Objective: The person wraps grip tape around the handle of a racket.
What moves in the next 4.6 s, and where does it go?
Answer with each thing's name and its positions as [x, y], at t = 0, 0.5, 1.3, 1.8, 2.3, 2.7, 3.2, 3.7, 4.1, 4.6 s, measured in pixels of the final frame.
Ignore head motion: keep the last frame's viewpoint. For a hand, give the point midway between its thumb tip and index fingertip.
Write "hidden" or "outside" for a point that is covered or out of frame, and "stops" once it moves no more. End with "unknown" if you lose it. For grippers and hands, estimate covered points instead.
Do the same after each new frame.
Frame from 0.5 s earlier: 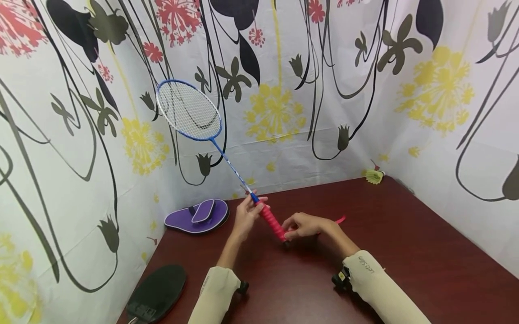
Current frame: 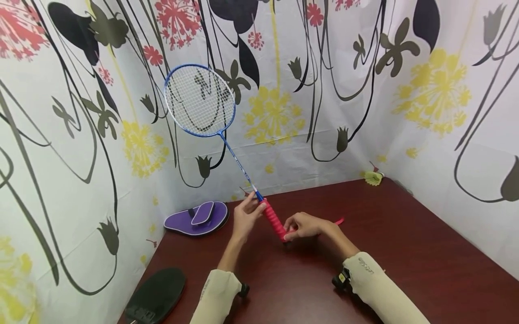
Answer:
blue and white badminton racket: [230, 150] [220, 155] [219, 155] [221, 154] [223, 153] [231, 147] [227, 148] [219, 150] [219, 149] [225, 146]

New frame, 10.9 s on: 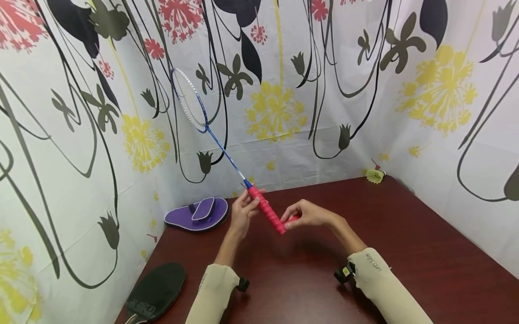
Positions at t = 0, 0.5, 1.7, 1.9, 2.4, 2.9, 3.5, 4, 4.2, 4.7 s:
blue and white badminton racket: [220, 144] [221, 143] [217, 150] stops

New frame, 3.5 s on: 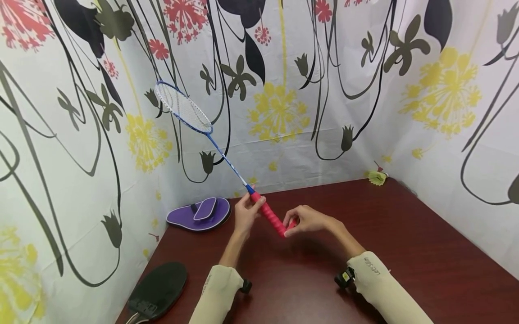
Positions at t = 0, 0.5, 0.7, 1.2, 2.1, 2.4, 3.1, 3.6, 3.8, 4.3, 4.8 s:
blue and white badminton racket: [221, 151] [217, 153] [217, 154] [219, 152] [222, 153] [223, 151] [222, 151] [226, 153] [227, 154] [209, 175] [211, 183]

